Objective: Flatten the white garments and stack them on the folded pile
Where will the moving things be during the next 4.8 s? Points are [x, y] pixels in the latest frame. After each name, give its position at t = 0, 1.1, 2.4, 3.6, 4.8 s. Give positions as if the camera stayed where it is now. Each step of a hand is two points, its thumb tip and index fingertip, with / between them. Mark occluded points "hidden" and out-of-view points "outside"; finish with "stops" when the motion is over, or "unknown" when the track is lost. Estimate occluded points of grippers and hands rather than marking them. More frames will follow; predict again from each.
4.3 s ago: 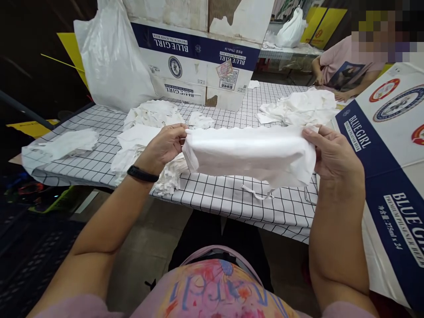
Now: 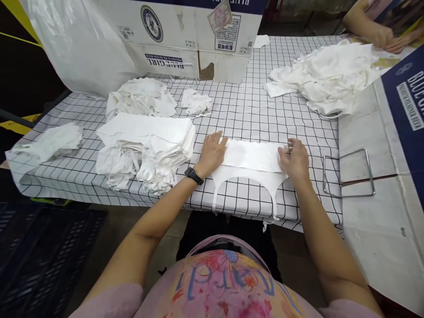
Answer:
white camisole top with straps: [250, 162] [241, 161] [248, 163] stops
left hand: [224, 148]/[228, 138] [280, 179]/[286, 164] [234, 168]/[231, 150] [282, 198]/[286, 177] [284, 201]/[287, 177]
right hand: [278, 148]/[283, 140] [284, 221]/[280, 224] [274, 166]/[279, 153] [278, 225]/[273, 229] [276, 228]/[270, 229]

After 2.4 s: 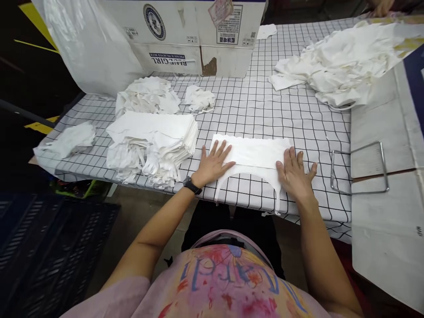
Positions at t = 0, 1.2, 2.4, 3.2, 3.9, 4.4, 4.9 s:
left hand: [237, 163]/[234, 146] [287, 194]/[292, 173] [289, 198]/[293, 173] [291, 198]/[294, 173] [290, 197]/[294, 172] [298, 217]/[297, 214] [278, 191]/[278, 196]
right hand: [279, 162]/[285, 148] [281, 222]/[276, 225] [279, 224]/[274, 225] [282, 269]/[276, 256] [309, 285]/[293, 263] [293, 215]/[285, 214] [277, 197]/[274, 199]

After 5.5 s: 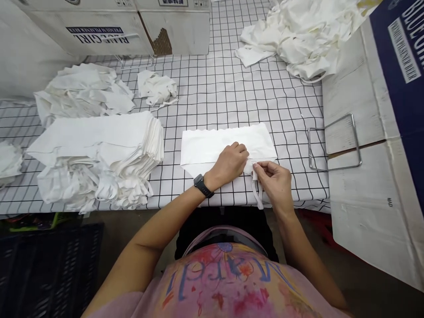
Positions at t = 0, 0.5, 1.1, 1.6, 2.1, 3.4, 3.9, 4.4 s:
white camisole top with straps: [227, 148] [227, 148] [226, 147] [226, 148] [226, 147] [226, 149] [229, 157] [231, 154]
left hand: [245, 157]/[245, 162] [246, 157]/[246, 162] [246, 154]/[244, 161] [246, 155]/[243, 164] [244, 154]/[243, 165] [243, 155]/[244, 161] [223, 188]/[225, 184] [193, 216]/[196, 212]
right hand: [253, 164]/[253, 169] [249, 157]/[248, 161] [251, 155]/[249, 159] [250, 156]/[251, 163] [248, 157]/[253, 164] [262, 185]/[265, 179] [277, 212]/[278, 207] [199, 214]/[202, 214]

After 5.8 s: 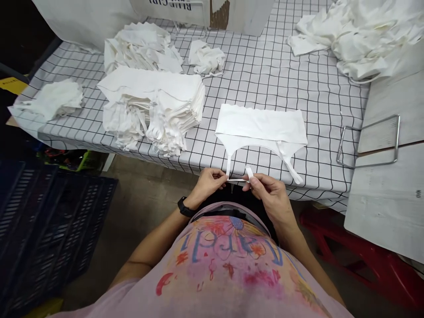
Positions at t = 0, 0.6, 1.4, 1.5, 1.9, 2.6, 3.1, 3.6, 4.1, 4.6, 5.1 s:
left hand: [231, 177]/[228, 182] [243, 155]/[241, 158] [243, 145]/[243, 149] [242, 141]/[245, 140] [242, 135]/[241, 137] [241, 129]/[242, 132] [242, 130]/[240, 137] [242, 130]/[239, 138] [242, 131]/[239, 139] [238, 133]/[241, 135] [232, 137]/[232, 121]
right hand: [249, 178]/[241, 179] [242, 163]/[239, 166] [244, 150]/[245, 157] [247, 147]/[248, 154] [249, 138]/[249, 146] [246, 130]/[246, 137] [247, 130]/[248, 136] [246, 131]/[248, 137] [242, 131]/[246, 138] [245, 142]/[244, 150] [283, 138]/[292, 128]

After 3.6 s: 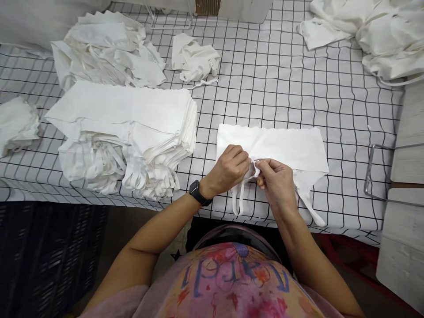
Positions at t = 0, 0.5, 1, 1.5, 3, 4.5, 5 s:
left hand: [249, 161]/[246, 168] [249, 162]/[246, 170] [244, 163]/[247, 164] [236, 167]/[234, 145] [284, 192]/[303, 185] [224, 143]/[219, 125] [226, 139]/[223, 130]
right hand: [255, 163]/[258, 171] [250, 164]/[255, 172] [255, 182]/[254, 187] [301, 167]/[309, 149] [320, 216]/[317, 218] unknown

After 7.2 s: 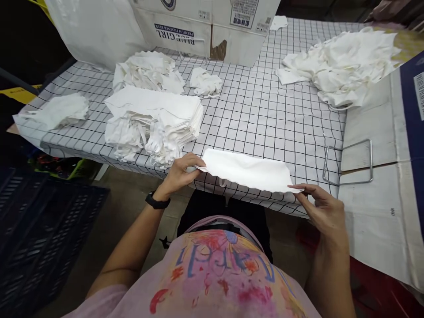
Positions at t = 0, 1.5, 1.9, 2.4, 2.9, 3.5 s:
white camisole top with straps: [246, 171] [143, 165] [118, 129] [160, 113] [162, 112] [152, 109]
left hand: [204, 168]/[207, 168] outside [24, 91]/[29, 107] [117, 85]/[112, 88] unknown
right hand: [295, 190]/[295, 186] [226, 136]/[236, 125] [163, 107]/[176, 112] [187, 96]/[193, 102] [192, 97]/[196, 103] [169, 108]/[168, 102]

